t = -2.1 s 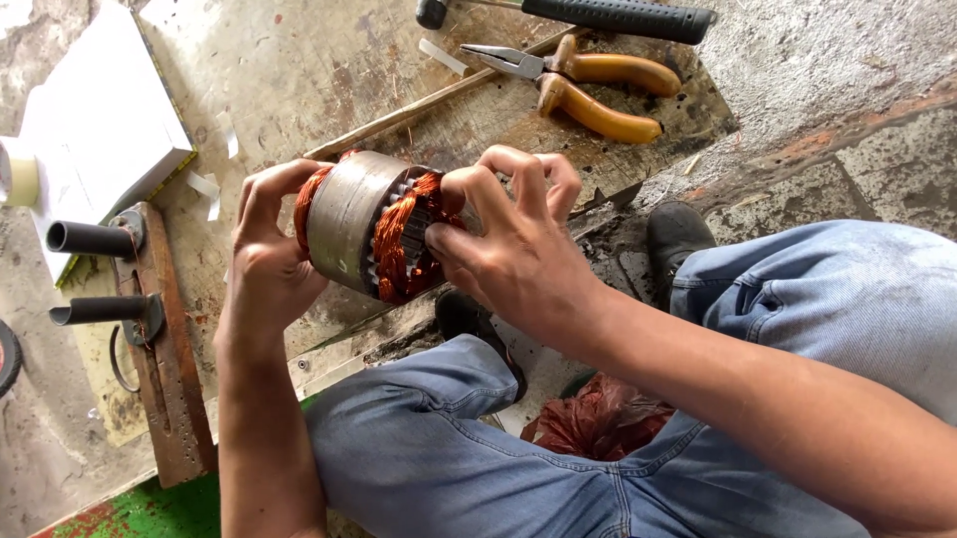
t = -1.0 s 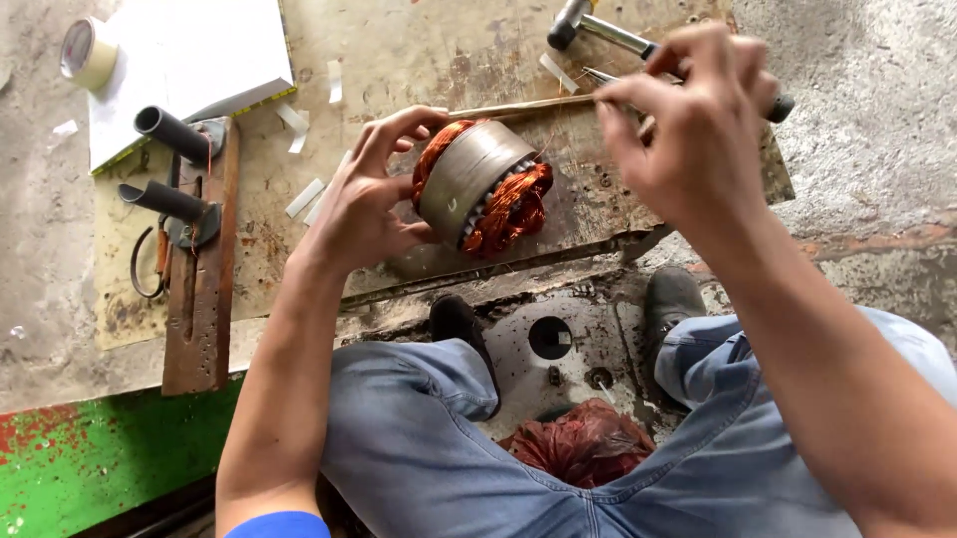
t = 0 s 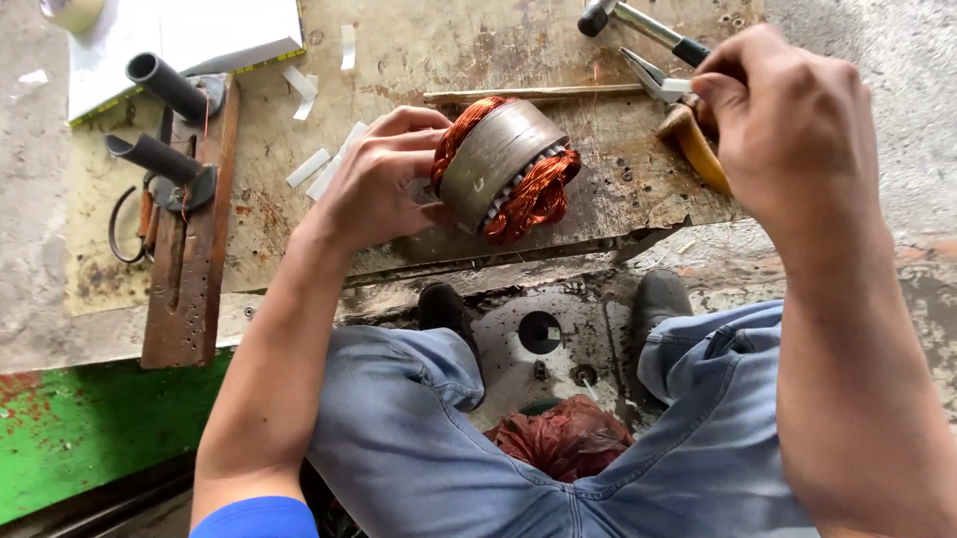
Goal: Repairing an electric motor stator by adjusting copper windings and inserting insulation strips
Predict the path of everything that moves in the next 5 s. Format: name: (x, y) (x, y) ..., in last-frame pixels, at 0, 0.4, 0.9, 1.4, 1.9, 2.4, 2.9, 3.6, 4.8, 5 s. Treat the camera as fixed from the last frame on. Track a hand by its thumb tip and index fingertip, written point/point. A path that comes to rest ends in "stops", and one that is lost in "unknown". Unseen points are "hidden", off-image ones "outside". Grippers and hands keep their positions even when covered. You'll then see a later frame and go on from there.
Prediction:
white insulation strip: (680, 87) (556, 222) (539, 220) (536, 219) (540, 223) (544, 228) (543, 230) hidden hidden hidden
right hand: (696, 78)/(704, 76) (564, 240)/(563, 219) (534, 228)/(542, 212) (536, 223)/(541, 215) (529, 230)/(534, 212) (532, 248)/(548, 209) (572, 246)/(534, 215) (530, 222)/(556, 213) (565, 255)/(535, 211) (565, 262)/(536, 208)

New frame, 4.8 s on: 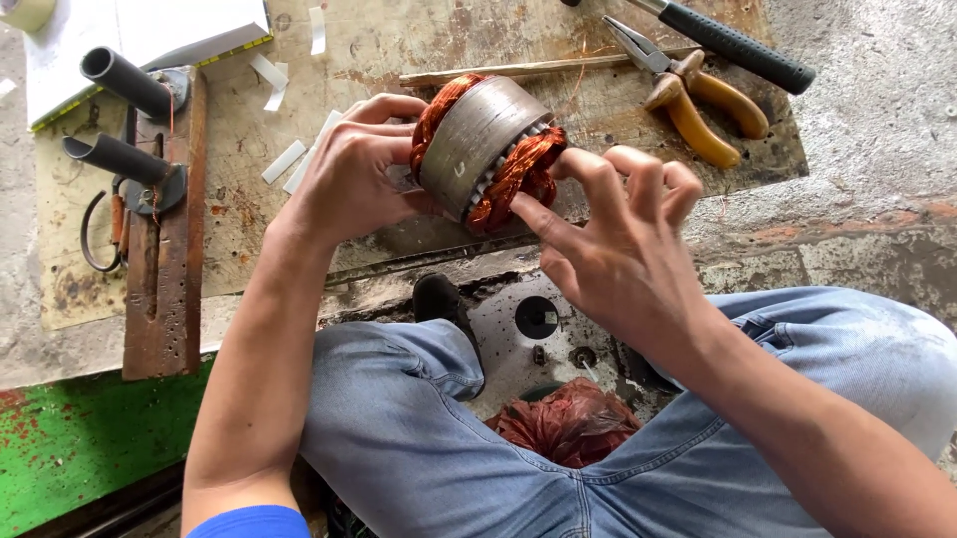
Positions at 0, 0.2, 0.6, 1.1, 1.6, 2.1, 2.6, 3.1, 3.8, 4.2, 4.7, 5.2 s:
left hand: (454, 209)/(453, 169) (456, 210)/(454, 171) (412, 138)/(439, 97) (442, 152)/(465, 102) (457, 152)/(469, 95) (447, 155)/(467, 102) (434, 152)/(461, 111) (436, 145)/(462, 105) (433, 120)/(443, 114) (434, 117)/(446, 112) (436, 120)/(447, 107) (443, 126)/(457, 103)
right hand: (552, 242)/(519, 198) (552, 249)/(519, 194) (540, 206)/(563, 173) (533, 223)/(568, 187) (538, 228)/(556, 174) (522, 207)/(547, 169) (527, 203)/(563, 160) (532, 203)/(545, 178) (579, 176)/(578, 155) (535, 217)/(551, 207) (510, 232)/(513, 228) (528, 258)/(556, 260)

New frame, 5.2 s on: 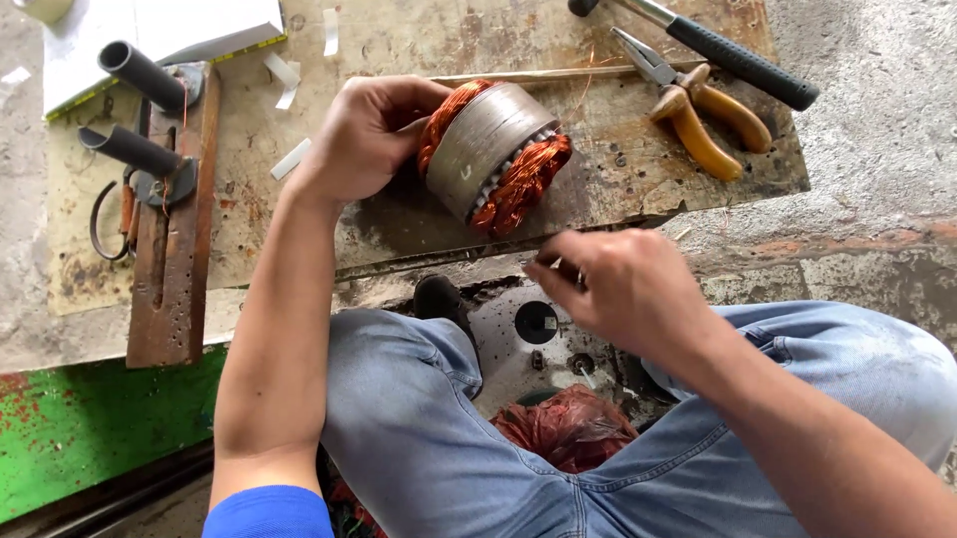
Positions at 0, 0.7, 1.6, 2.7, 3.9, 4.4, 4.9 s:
left hand: (452, 132)/(467, 109) (453, 129)/(466, 107) (446, 139)/(453, 119) (439, 138)/(458, 137) (469, 127)/(480, 119) (420, 118)/(430, 81) (451, 135)/(452, 163)
right hand: (531, 264)/(559, 267) (537, 260)/(518, 237) (538, 212)/(527, 213) (533, 196)/(573, 206) (569, 163)/(591, 200) (635, 151)/(625, 146) (605, 156)/(567, 109)

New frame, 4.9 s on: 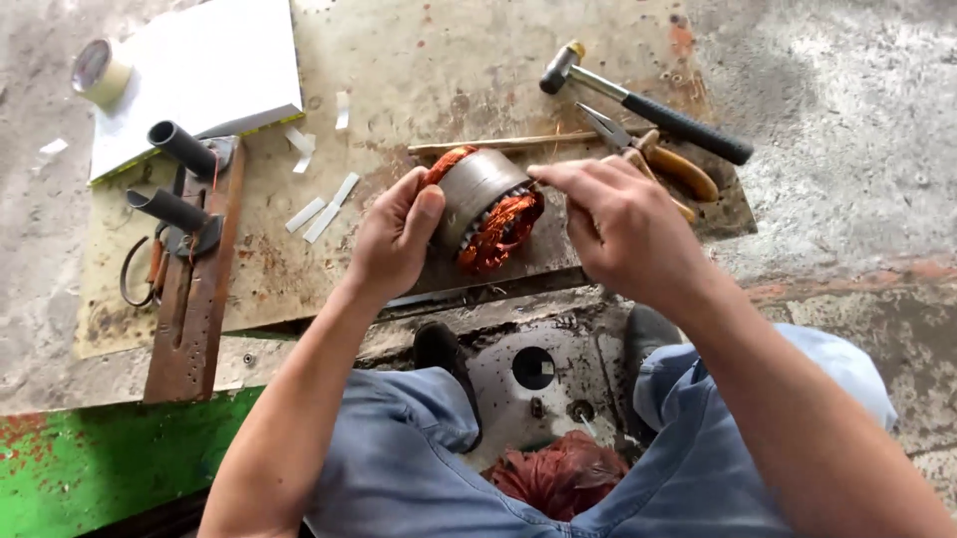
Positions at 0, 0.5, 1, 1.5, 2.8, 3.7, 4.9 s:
motor stator with copper windings: (483, 206) (476, 206) (464, 213) (467, 216) (484, 216) stops
long thin wooden stick: (531, 140) (531, 140) (531, 140) (531, 140) (531, 140) (531, 140) (516, 114)
left hand: (437, 192)/(440, 214) (420, 172)/(437, 215) (399, 158)/(457, 219) (409, 139)/(464, 209) (473, 192)/(480, 154) (471, 213)/(489, 174) (465, 217)/(489, 186)
right hand: (570, 206)/(534, 168) (541, 236)/(520, 184) (536, 247)/(516, 204) (542, 242)/(517, 197) (561, 245)/(548, 196) (522, 269)/(513, 265) (538, 113)/(544, 107)

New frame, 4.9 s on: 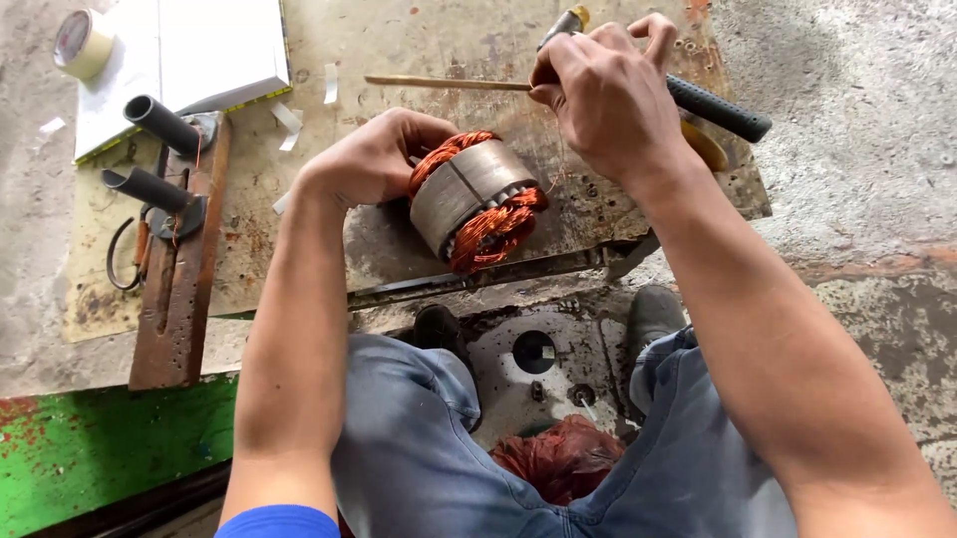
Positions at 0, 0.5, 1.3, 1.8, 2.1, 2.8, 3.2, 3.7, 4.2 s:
long thin wooden stick: (516, 87) (584, 118) (803, 220) (675, 367) (691, 368) (693, 372) (680, 383) (661, 386) (662, 385)
left hand: (460, 198)/(486, 165) (461, 200)/(486, 161) (434, 236)/(467, 171) (447, 210)/(480, 170) (454, 208)/(482, 167) (457, 206)/(484, 172) (456, 205)/(479, 176) (449, 213)/(451, 192) (448, 211)/(465, 180)
right hand: (540, 85)/(547, 79) outside (876, 212)/(784, 182) (595, 316)/(587, 265) (594, 300)/(583, 251) (592, 301)/(579, 255) (575, 308)/(565, 260) (563, 308)/(553, 267) (565, 305)/(554, 266)

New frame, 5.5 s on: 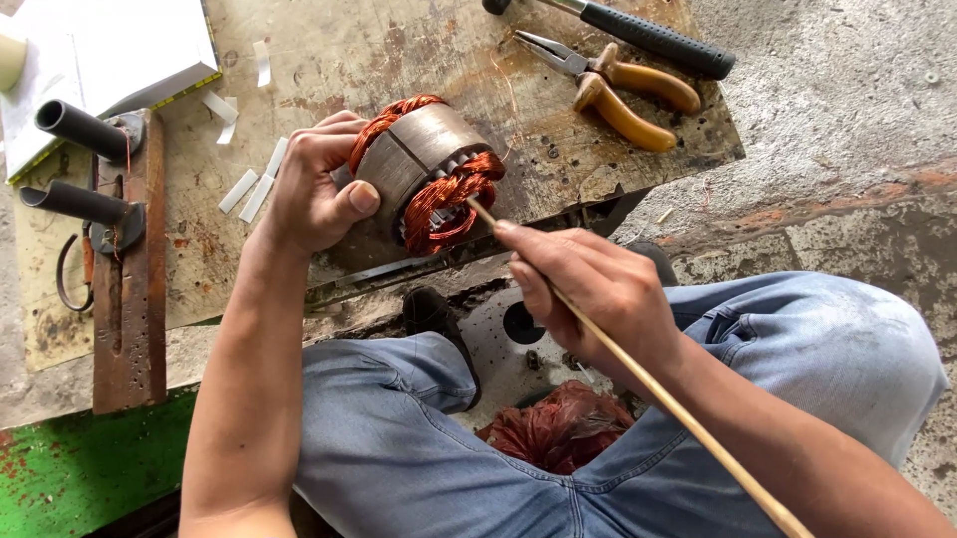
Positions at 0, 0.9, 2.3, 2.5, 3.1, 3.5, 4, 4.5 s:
long thin wooden stick: (634, 368) (640, 334) (608, 367) (577, 374) (558, 377) (578, 379) (589, 358) (579, 379)
left hand: (371, 197)/(367, 192) (368, 187)/(368, 192) (363, 197)/(374, 196) (363, 194)/(381, 197) (361, 202)/(388, 198) (357, 198)/(382, 197) (359, 194)/(384, 197) (358, 198)/(379, 203)
right hand: (515, 273)/(503, 233) (518, 261)/(503, 218) (501, 266)/(487, 230) (487, 270)/(475, 225) (505, 306)/(486, 266) (508, 307)/(493, 263) (501, 275)/(483, 235) (503, 295)/(487, 257)

